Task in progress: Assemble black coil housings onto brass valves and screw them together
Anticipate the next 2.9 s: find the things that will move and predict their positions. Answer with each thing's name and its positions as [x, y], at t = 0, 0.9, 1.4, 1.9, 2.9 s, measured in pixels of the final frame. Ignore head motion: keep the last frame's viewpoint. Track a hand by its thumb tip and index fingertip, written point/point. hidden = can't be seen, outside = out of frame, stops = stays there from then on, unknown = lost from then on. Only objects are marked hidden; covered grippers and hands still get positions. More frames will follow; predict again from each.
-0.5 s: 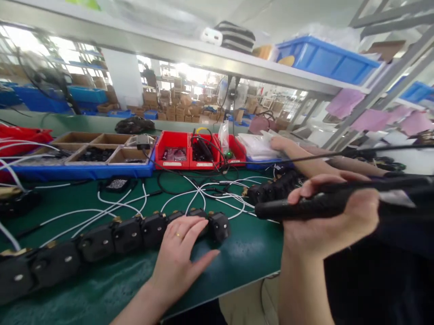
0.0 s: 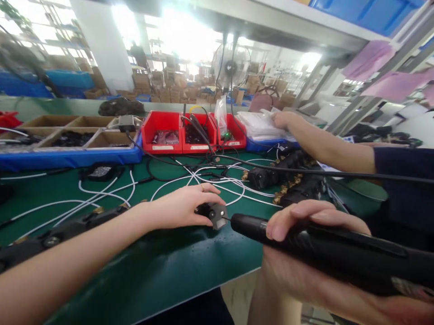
black electric screwdriver: [332, 252] [277, 247] [275, 241] [273, 234] [267, 240]
left hand: [209, 223]/[225, 207] [212, 220]/[221, 217] [213, 219]/[221, 216] [213, 220]/[221, 217] [204, 219]/[221, 200]
right hand: [411, 277]/[317, 220] [324, 276]/[310, 251] unknown

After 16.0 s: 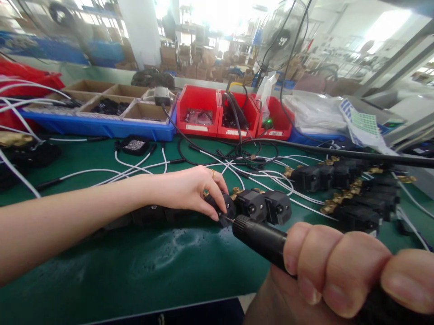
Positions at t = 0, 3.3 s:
black electric screwdriver: [325, 269] [254, 266]
black coil housing on brass valve: [180, 216] [186, 210]
left hand: [218, 221]/[227, 217] [184, 226]/[194, 221]

